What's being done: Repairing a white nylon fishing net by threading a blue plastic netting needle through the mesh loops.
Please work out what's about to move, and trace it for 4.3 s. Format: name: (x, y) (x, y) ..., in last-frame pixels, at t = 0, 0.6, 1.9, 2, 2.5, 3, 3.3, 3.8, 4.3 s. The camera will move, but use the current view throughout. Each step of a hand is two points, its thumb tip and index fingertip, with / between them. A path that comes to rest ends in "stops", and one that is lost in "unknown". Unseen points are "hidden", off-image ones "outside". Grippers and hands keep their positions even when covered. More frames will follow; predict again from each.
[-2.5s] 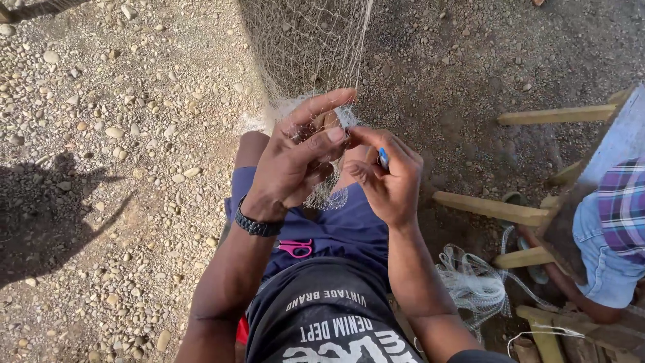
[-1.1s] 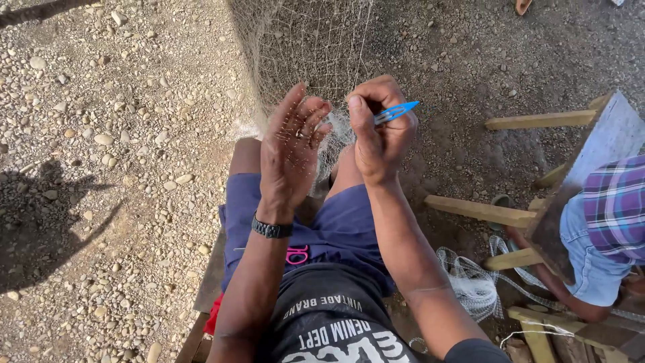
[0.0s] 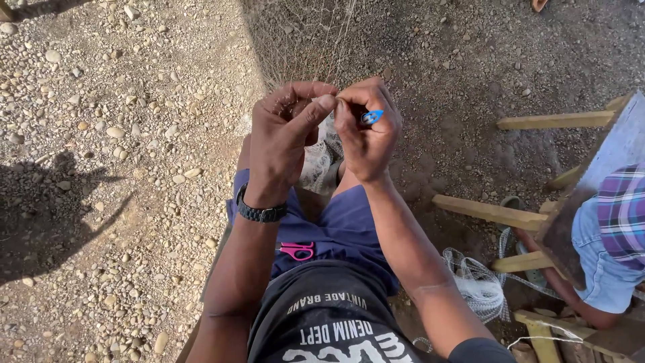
blue plastic netting needle: (371, 118) (483, 154) (426, 172) (430, 162) (475, 176) (427, 170) (440, 194) (365, 263) (371, 269)
white nylon fishing net: (312, 76) (306, 84) (310, 89) (306, 87) (299, 87) (294, 88) (290, 86) (297, 87) (298, 89)
left hand: (332, 99)/(329, 83) (312, 109)/(307, 100) (305, 109)/(300, 101) (303, 107)/(298, 97) (316, 115)/(316, 106) (313, 124)/(310, 115) (309, 116)/(306, 107) (334, 117)/(327, 111) (336, 131)/(336, 125)
right hand: (341, 99)/(338, 104) (514, 144)/(494, 119) (442, 165)/(414, 157) (429, 162)/(408, 157) (487, 167)/(474, 152) (413, 160)/(409, 163) (431, 188)/(419, 184) (343, 252)/(330, 249) (346, 259)/(334, 251)

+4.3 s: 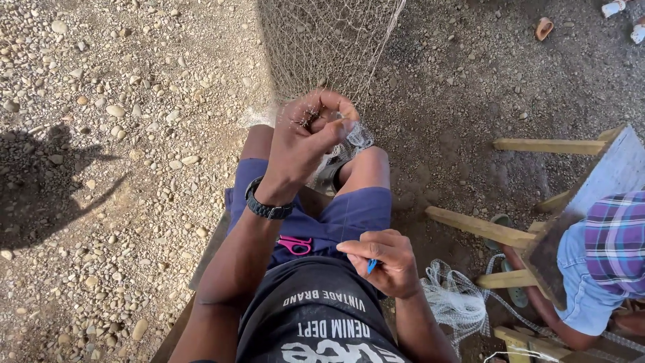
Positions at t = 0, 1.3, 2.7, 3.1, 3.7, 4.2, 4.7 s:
blue plastic netting needle: (373, 264) (388, 119) (494, 211) (472, 246) (400, 261) (384, 249) (376, 235)
left hand: (355, 124)/(355, 118) (357, 124)/(358, 113) (338, 114)/(339, 102) (345, 107)/(347, 99) (370, 135)/(367, 120) (351, 119)/(351, 108) (331, 101)/(342, 93)
right hand: (349, 253)/(338, 244) (392, 144)/(379, 111) (461, 195)/(460, 187) (445, 228)/(438, 217) (384, 246)/(367, 239) (370, 240)/(356, 228) (361, 226)/(349, 215)

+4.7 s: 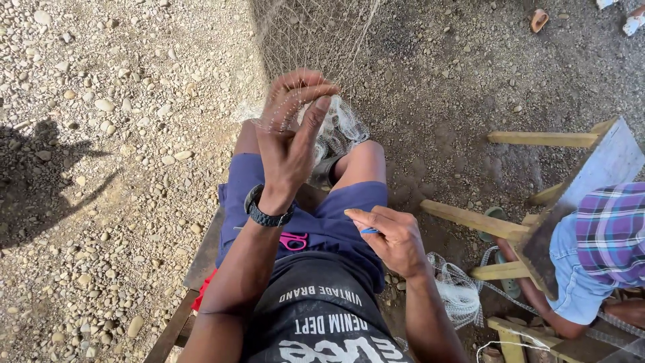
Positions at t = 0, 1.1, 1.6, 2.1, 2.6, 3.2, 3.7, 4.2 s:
blue plastic netting needle: (373, 231) (371, 266) (362, 268) (332, 295) (366, 277) (358, 303) (488, 15) (389, 65)
white nylon fishing net: (312, 69) (319, 76) (303, 72) (326, 71) (313, 53) (324, 61) (326, 47) (315, 47)
left hand: (326, 94)/(337, 87) (349, 117)/(347, 105) (322, 114)/(318, 108) (355, 128)/(350, 112) (319, 88)/(322, 75) (356, 112)/(357, 98) (345, 91)/(345, 85) (345, 90)/(346, 86)
right hand: (357, 222)/(346, 211) (352, 252)/(340, 239) (348, 253)/(332, 238) (315, 278)/(303, 252) (363, 297)/(326, 234) (349, 328)/(315, 253) (500, 34)/(489, 10) (393, 64)/(393, 57)

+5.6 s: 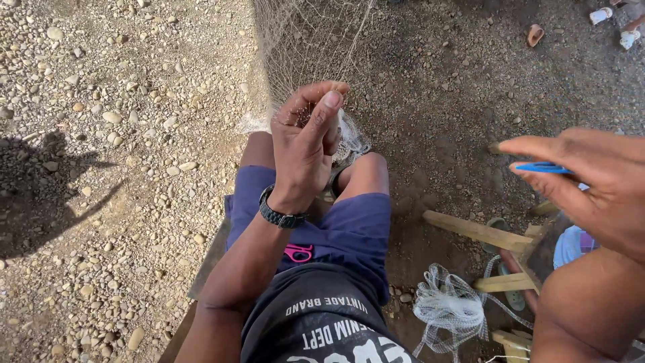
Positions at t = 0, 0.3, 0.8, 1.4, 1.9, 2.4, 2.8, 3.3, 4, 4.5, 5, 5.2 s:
blue plastic netting needle: (549, 168) (592, 191) (633, 140) hidden hidden (555, 173) (561, 171) hidden hidden (467, 59) (460, 52) (438, 67)
white nylon fishing net: (310, 73) (315, 70) (316, 66) (315, 65) (312, 64) (317, 68) (312, 74) (322, 86) (344, 92) (326, 83) (313, 81) (316, 83)
left hand: (334, 99)/(343, 92) (336, 93)/(345, 85) (341, 86)/(348, 79) (344, 85)/(343, 77) (338, 81)/(337, 75) (347, 88)/(346, 82) (337, 95)/(339, 95) (355, 121)/(351, 110) (379, 147)/(379, 131) (357, 126)/(366, 123) (352, 127)/(361, 123) (354, 130)/(361, 125)
right hand: (524, 169)/(504, 143) (556, 183)/(538, 162) (585, 132)/(572, 124) (600, 143)/(579, 137) (586, 137)/(572, 133) (547, 140)/(539, 139) (527, 149)/(525, 145) (431, 227)/(418, 221) (325, 296)/(308, 285) (466, 46)/(467, 43) (407, 59)/(420, 75) (389, 88)/(396, 91)

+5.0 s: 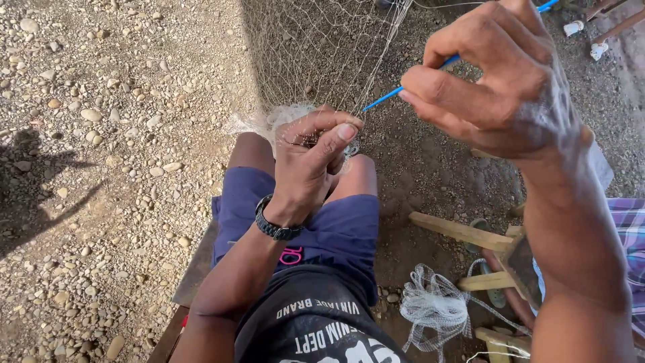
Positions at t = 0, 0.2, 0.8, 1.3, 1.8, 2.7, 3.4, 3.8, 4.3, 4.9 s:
blue plastic netting needle: (456, 57) (434, 72) (420, 79) (360, 110) (387, 290) (527, 321) (391, 302) (412, 266) (409, 247) (396, 247)
white nylon fishing net: (310, 83) (313, 85) (315, 85) (313, 83) (310, 84) (322, 93) (333, 105) (329, 70) (335, 70) (322, 75)
left hand: (349, 129)/(357, 125) (351, 132)/(357, 127) (348, 138)/(355, 132) (330, 128)/(338, 132) (338, 126)/(345, 121) (335, 132)/(338, 125) (341, 139)/(343, 133) (338, 96)/(349, 85) (335, 93)/(347, 87) (336, 96)/(334, 89)
right hand: (404, 63)/(417, 79) (387, 91)/(394, 94) (386, 103)/(392, 92) (347, 146)/(319, 114) (379, 299)/(379, 298) (488, 291)/(474, 280) (379, 288)/(366, 274) (395, 248)/(389, 234) (395, 235)/(390, 219) (385, 232)/(374, 220)

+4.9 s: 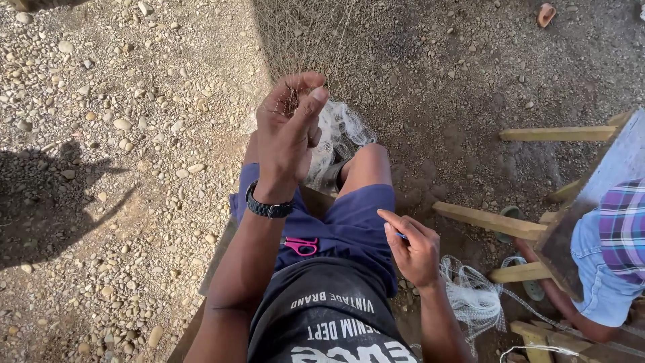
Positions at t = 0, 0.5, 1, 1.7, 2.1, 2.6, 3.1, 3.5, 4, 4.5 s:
blue plastic netting needle: (402, 237) (411, 229) (419, 232) (414, 223) (423, 239) (405, 234) (396, 233) (392, 230) (392, 229) (397, 237)
white nylon fishing net: (307, 67) (300, 77) (299, 74) (305, 80) (331, 85) (340, 76) (326, 80) (321, 83) (317, 79) (320, 86)
left hand: (322, 87)/(322, 80) (319, 101)/(316, 96) (313, 104)/(309, 99) (302, 109)/(311, 103) (347, 108)/(348, 104) (345, 97)/(345, 92) (337, 102)/(338, 99) (342, 108)/(340, 107) (325, 108)/(319, 101) (340, 143)/(337, 135)
right hand: (390, 222)/(378, 210) (399, 215)/(389, 201) (405, 216)/(396, 201) (400, 210)/(392, 199) (410, 224)/(400, 213) (394, 221)/(382, 211) (385, 222)/(374, 211) (382, 219)/(371, 209) (381, 218)/(370, 208) (385, 226)/(371, 217)

